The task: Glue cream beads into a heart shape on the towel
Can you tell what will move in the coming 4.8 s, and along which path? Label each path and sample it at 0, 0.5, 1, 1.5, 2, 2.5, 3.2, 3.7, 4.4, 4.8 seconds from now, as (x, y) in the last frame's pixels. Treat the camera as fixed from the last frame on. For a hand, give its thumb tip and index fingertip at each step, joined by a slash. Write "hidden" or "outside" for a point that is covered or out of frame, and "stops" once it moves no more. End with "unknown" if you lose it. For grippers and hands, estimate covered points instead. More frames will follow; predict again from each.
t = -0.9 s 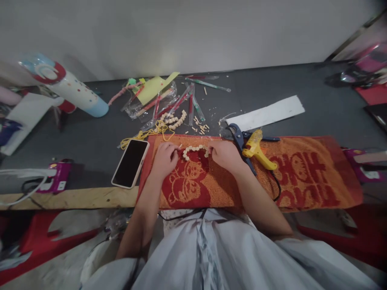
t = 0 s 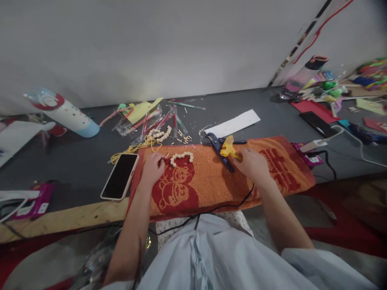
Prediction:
yellow hot glue gun: (229, 148) (234, 122) (229, 128) stops
dark blue cutting pliers: (218, 147) (218, 147) (218, 147) (218, 146) (216, 147) (213, 138) (191, 118) (193, 135) (187, 137) (190, 135)
left hand: (163, 160)/(167, 160) (162, 161)/(166, 162) (161, 162)/(164, 161) (163, 162)/(165, 162) (161, 161)/(165, 160) (161, 160)/(164, 160) (160, 160)/(164, 160) (183, 141)/(181, 143) (180, 135)/(176, 140) (174, 134)/(171, 137)
right hand: (236, 157)/(239, 156) (237, 131)/(241, 130) (224, 143)/(232, 137) (222, 162)/(227, 139) (221, 161)/(227, 149) (216, 148)/(223, 140) (192, 130)/(200, 122) (192, 147)/(201, 130) (195, 152)/(198, 134) (197, 149)/(202, 132)

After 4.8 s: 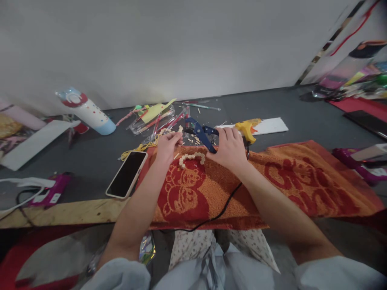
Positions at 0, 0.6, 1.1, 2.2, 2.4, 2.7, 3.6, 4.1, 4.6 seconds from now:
dark blue cutting pliers: (202, 133) (202, 132) (198, 131) (196, 137) (199, 135) (212, 130) (227, 125) (230, 126) (231, 125)
left hand: (184, 131)/(181, 135) (165, 129)/(166, 130) (194, 135)/(191, 141) (169, 132)/(172, 136) (153, 130)/(157, 134) (143, 129)/(149, 134) (182, 144)/(186, 142) (161, 136)/(165, 132) (176, 152)/(174, 155)
right hand: (209, 149)/(215, 131) (210, 148)/(216, 130) (206, 149)/(214, 129) (205, 152)/(210, 134) (205, 151)/(212, 132) (211, 144)/(217, 133) (241, 122)/(219, 134) (243, 124)/(223, 131) (245, 123)/(224, 129)

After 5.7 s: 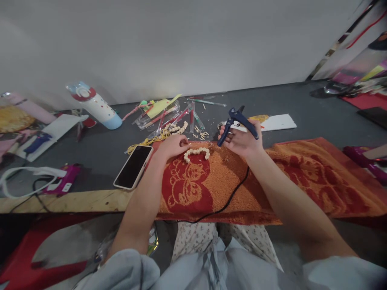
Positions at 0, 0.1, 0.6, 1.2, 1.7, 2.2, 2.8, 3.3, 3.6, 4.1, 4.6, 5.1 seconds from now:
dark blue cutting pliers: (236, 119) (236, 119) (237, 120) (237, 119) (235, 118) (233, 119) (232, 117) (229, 118) (225, 116) (224, 117) (225, 118) (217, 125)
thin wooden stick: hidden hidden (182, 130) (179, 126) (181, 125) (183, 127) (184, 128) (187, 131) (187, 132) (186, 140) (187, 141) (186, 132)
left hand: (189, 146)/(187, 146) (190, 146)/(188, 146) (181, 133)/(182, 133) (182, 127)/(182, 126) (185, 128)/(184, 127) (188, 130)/(187, 128) (188, 128)/(186, 132) (189, 133)/(186, 134) (186, 135)/(184, 136) (183, 142)/(177, 145) (186, 146)/(184, 148) (189, 134)/(188, 134)
right hand: (253, 116)/(230, 122) (253, 116)/(230, 122) (252, 117)/(229, 122) (253, 116)/(231, 121) (252, 116)/(230, 121) (247, 118)/(228, 124) (246, 118)/(228, 124) (240, 121)/(222, 128) (233, 123)/(217, 131) (230, 125)/(216, 132) (230, 126)/(218, 129) (217, 139)/(213, 136)

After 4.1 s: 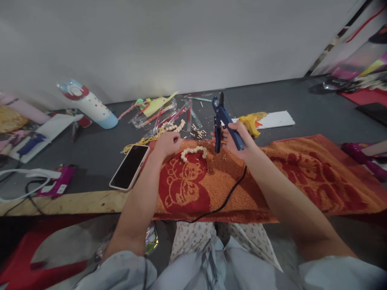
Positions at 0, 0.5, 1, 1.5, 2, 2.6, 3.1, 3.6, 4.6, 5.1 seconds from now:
dark blue cutting pliers: (221, 115) (221, 116) (213, 123) (200, 131) (198, 129) (197, 131) (196, 131) (197, 131) (199, 131) (206, 128)
thin wooden stick: (183, 139) (184, 140) (182, 131) (180, 126) (177, 126) (176, 126) (176, 126) (177, 127) stops
left hand: (180, 141)/(174, 144) (183, 145)/(181, 147) (185, 133)/(184, 132) (185, 126)/(179, 126) stops
right hand: (227, 124)/(214, 130) (227, 124)/(215, 128) (214, 138)/(210, 134) (206, 152)/(207, 130) (206, 150)/(208, 128) (207, 149)/(207, 130) (209, 148)/(205, 132) (209, 146)/(207, 131) (214, 144)/(209, 133) (212, 142)/(212, 133)

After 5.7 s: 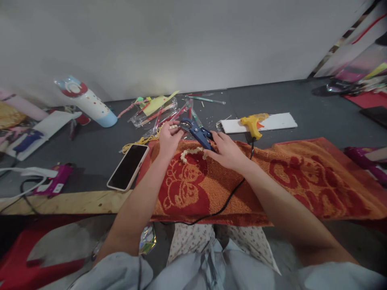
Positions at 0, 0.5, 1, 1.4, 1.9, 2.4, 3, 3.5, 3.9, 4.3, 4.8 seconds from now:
dark blue cutting pliers: (197, 132) (197, 132) (199, 132) (204, 129) (200, 131) (197, 132) (198, 132) (201, 131) (202, 130) (195, 131) (197, 131)
right hand: (205, 150)/(206, 133) (209, 148)/(207, 133) (212, 145)/(208, 133) (216, 142)/(214, 131) (206, 147)/(209, 133) (207, 148)/(206, 132) (211, 145)/(209, 133) (214, 144)/(211, 132) (206, 146)/(210, 133) (204, 149)/(206, 133) (210, 146)/(207, 134)

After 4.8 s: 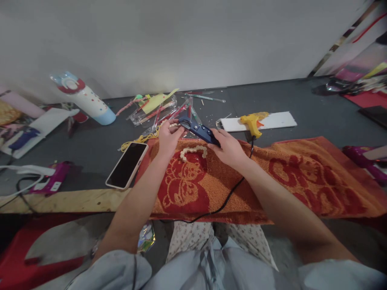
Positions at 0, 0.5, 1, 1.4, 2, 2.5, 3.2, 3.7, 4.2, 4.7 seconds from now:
dark blue cutting pliers: (197, 130) (210, 123) (201, 128) (197, 130) (196, 129) (197, 129) (205, 125) (195, 130) (197, 130) (202, 128)
thin wooden stick: (176, 125) (180, 124) (179, 122) (178, 124) (177, 125) (178, 128) (180, 126) (179, 129) (182, 132) (180, 128)
left hand: (185, 126)/(178, 122) (188, 124)/(181, 121) (184, 121)/(180, 123) (185, 126)/(182, 123) (183, 125)/(180, 126) (185, 127)/(180, 128) (185, 122)/(181, 125) (186, 125)/(180, 127) stops
right hand: (210, 144)/(207, 132) (213, 138)/(216, 128) (205, 145)/(209, 129) (205, 147)/(206, 129) (208, 143)/(207, 129) (210, 143)/(205, 130) (210, 140)/(211, 128) (206, 146)/(204, 132) (209, 143)/(204, 132) (209, 143)/(208, 130)

